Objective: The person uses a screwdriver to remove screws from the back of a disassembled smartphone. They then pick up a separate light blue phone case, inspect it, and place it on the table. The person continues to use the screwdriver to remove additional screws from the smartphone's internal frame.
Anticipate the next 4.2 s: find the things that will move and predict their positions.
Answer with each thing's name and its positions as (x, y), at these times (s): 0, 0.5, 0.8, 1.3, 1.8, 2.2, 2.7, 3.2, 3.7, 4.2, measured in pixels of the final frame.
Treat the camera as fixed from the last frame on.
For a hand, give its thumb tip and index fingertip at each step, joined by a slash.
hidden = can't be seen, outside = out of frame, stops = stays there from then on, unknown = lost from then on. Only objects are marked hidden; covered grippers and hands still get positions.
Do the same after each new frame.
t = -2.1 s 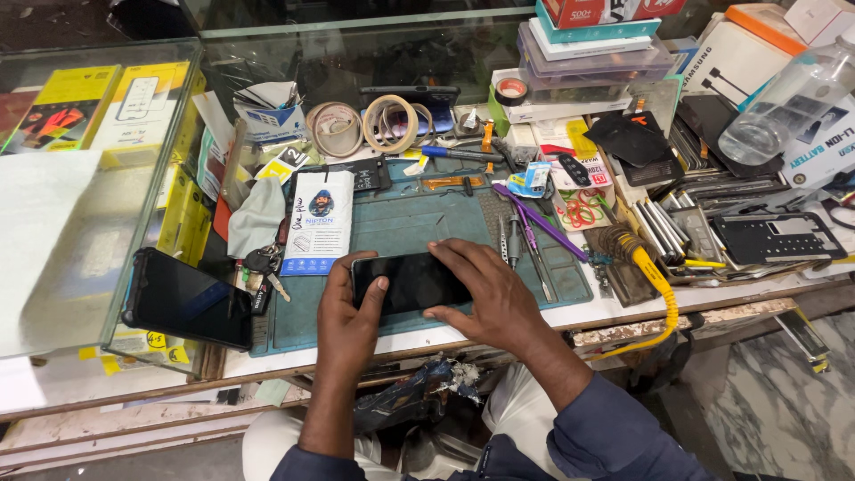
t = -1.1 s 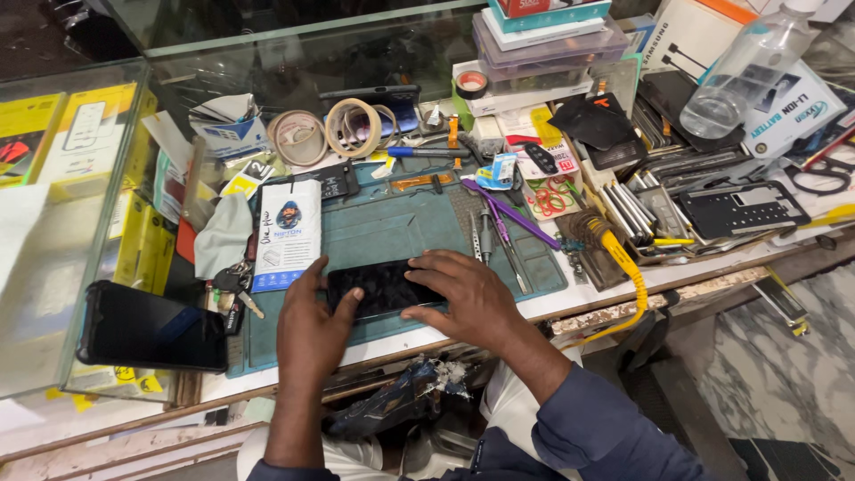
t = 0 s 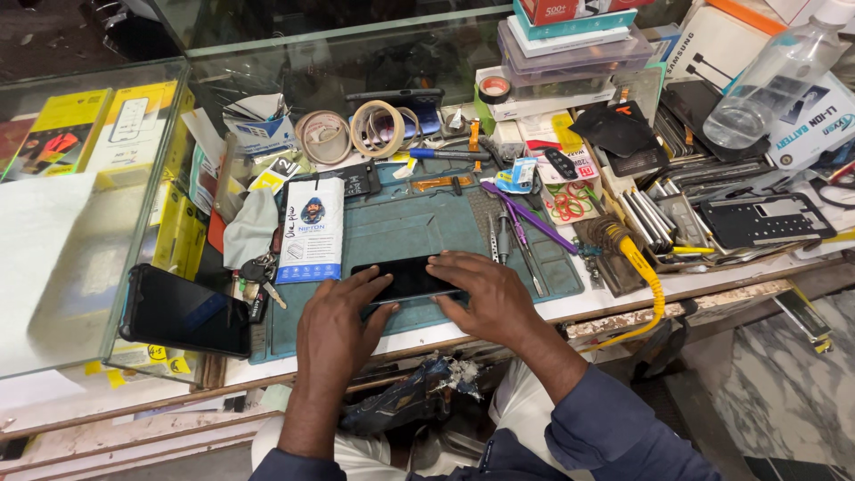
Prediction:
smartphone with light blue frame: (407, 279) (409, 280) (404, 281) (407, 285) (415, 285) (409, 277) (393, 288) (408, 298) (379, 294) (368, 298)
dark phone back cover: hidden hidden hidden hidden hidden hidden hidden hidden (435, 239) (412, 231)
left hand: (393, 307)/(387, 275) (395, 311)/(374, 272) (394, 308)/(363, 261) (396, 323)/(369, 255) (385, 303)/(377, 273) (409, 285)/(342, 232) (387, 283)/(342, 233) (408, 295)/(363, 233) (368, 287)/(338, 239) (355, 294)/(323, 240)
right hand: (437, 300)/(429, 269) (446, 294)/(436, 270) (437, 303)/(432, 276) (431, 313)/(422, 267) (445, 289)/(454, 272) (442, 296)/(453, 284) (418, 313)/(412, 291) (425, 319)/(407, 279) (453, 226)/(444, 211) (422, 213)/(411, 202)

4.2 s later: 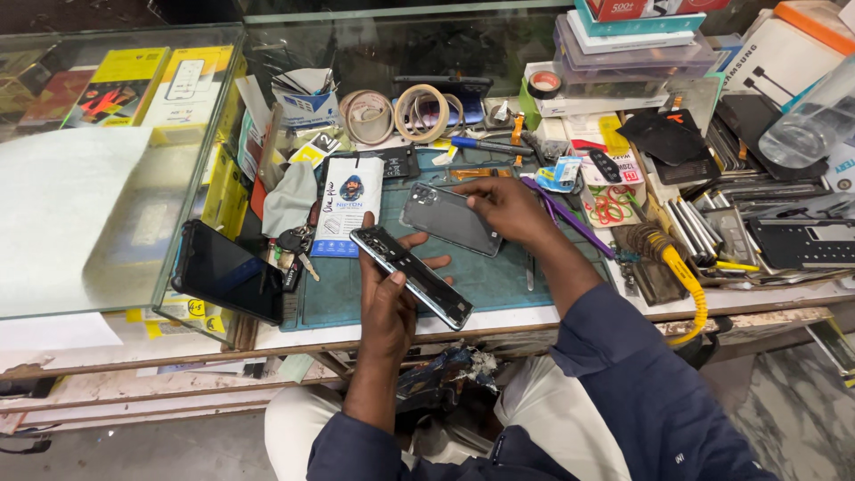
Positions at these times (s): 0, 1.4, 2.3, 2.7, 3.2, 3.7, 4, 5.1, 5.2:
smartphone with light blue frame: (412, 278) (446, 275) (444, 287) (450, 289) (451, 286) (447, 287) stops
thin metal pry tool: (565, 260) (565, 260) (565, 260) (565, 260) (569, 262) (566, 263) (569, 272) (583, 316) (587, 319)
left hand: (403, 272)/(371, 216) (425, 303)/(391, 233) (411, 325)/(391, 258) (413, 326)/(393, 265) (415, 302)/(392, 267) (406, 295)/(391, 274) (406, 293)/(392, 274) (425, 324)/(399, 260) (426, 323)/(399, 256)
right hand: (465, 202)/(454, 189) (480, 317)/(476, 242) (483, 326)/(474, 252) (484, 322)/(473, 264) (561, 265)/(570, 249) (558, 258)/(569, 254) (564, 260)/(573, 260) (527, 315)/(525, 306) (525, 316)/(521, 306)

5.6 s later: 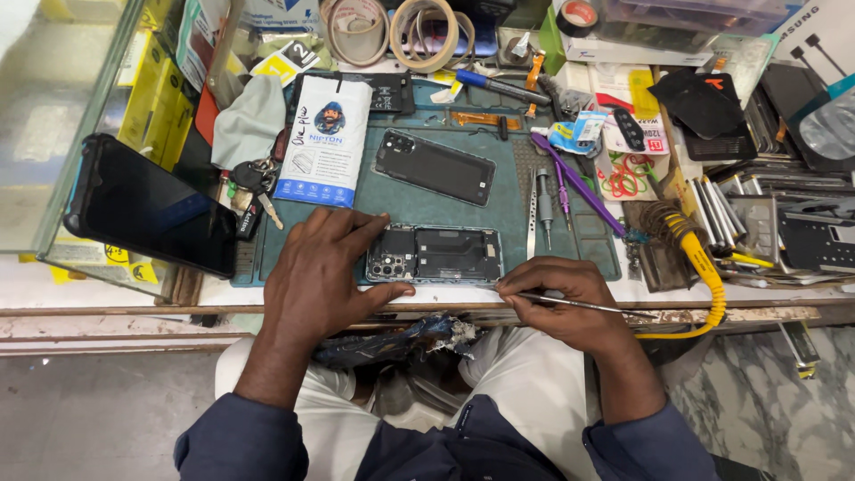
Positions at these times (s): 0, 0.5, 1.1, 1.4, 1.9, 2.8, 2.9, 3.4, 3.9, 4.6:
thin metal pry tool: (577, 303) (575, 299) (570, 294) (571, 294) (568, 295) (545, 297) (545, 294) (545, 289) stops
right hand: (515, 304)/(507, 290) (516, 298)/(507, 286) (509, 296)/(505, 283) (509, 297)/(508, 285) (506, 296)/(506, 286) (490, 297)/(486, 286) (488, 292)/(489, 284) stops

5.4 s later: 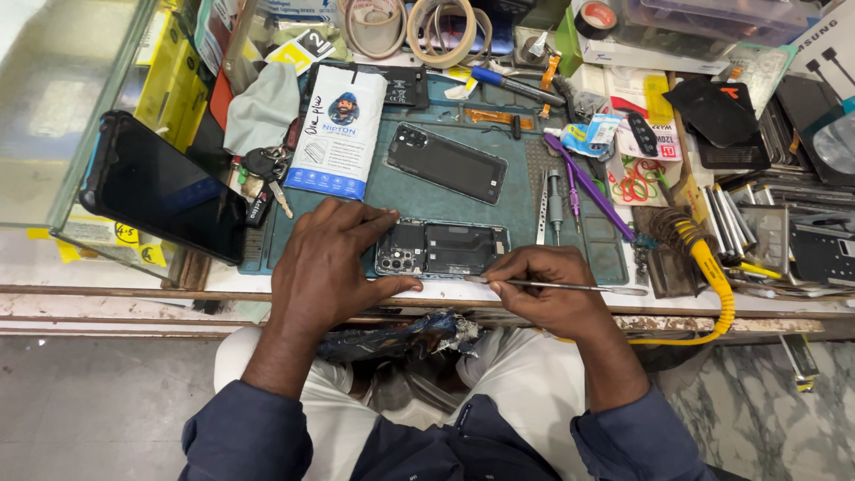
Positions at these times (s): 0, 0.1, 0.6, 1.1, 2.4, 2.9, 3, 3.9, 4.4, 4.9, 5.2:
left hand: (415, 289)/(391, 216) (414, 291)/(390, 216) (413, 291)/(389, 216) (461, 290)/(461, 269) (409, 282)/(383, 211) (411, 282)/(382, 216) stops
right hand: (501, 291)/(496, 280) (500, 288)/(495, 279) (500, 288)/(501, 282) (518, 277)/(524, 270) (495, 292)/(493, 282) stops

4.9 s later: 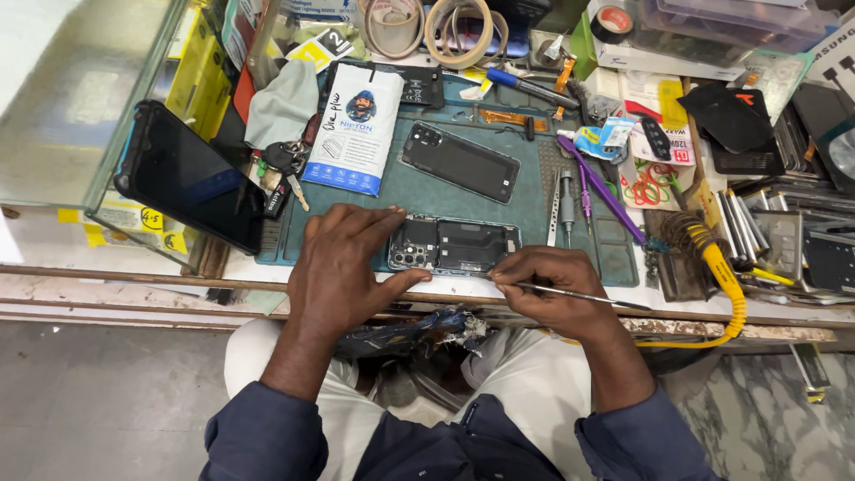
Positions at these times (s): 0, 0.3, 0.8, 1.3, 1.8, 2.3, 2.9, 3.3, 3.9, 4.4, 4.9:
thin metal pry tool: (568, 293) (570, 292) (565, 295) (566, 292) (550, 293) (552, 291) (549, 288) (550, 290) (555, 290) (549, 288) (541, 291)
right hand: (506, 291)/(504, 281) (506, 292)/(505, 280) (503, 290)/(502, 280) (502, 292)/(500, 280) (490, 291)/(486, 279) (496, 293)/(495, 283) (492, 290)/(490, 281) (494, 291)/(492, 279) (495, 288)/(493, 279) (485, 286)/(482, 274) (486, 289)/(480, 276)

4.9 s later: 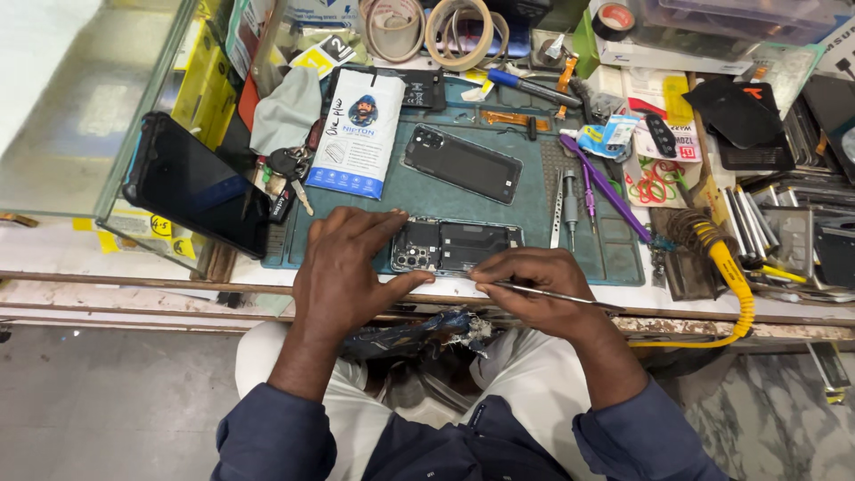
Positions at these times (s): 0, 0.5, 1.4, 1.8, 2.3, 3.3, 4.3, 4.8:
thin metal pry tool: (545, 293) (548, 292) (555, 295) (575, 285) (578, 284) (575, 282) (562, 293) (557, 302)
left hand: (430, 282)/(399, 216) (427, 283)/(397, 218) (425, 282)/(396, 216) (426, 291)/(406, 224) (469, 287)/(458, 269) (466, 275)/(462, 266) (441, 325)/(418, 316) (420, 278)/(390, 232)
right hand: (490, 292)/(484, 279) (488, 290)/(484, 278) (489, 292)/(489, 280) (514, 280)/(521, 274) (515, 276)/(521, 270) (512, 272)/(517, 266) (500, 290)/(497, 280) (497, 294)/(492, 282)

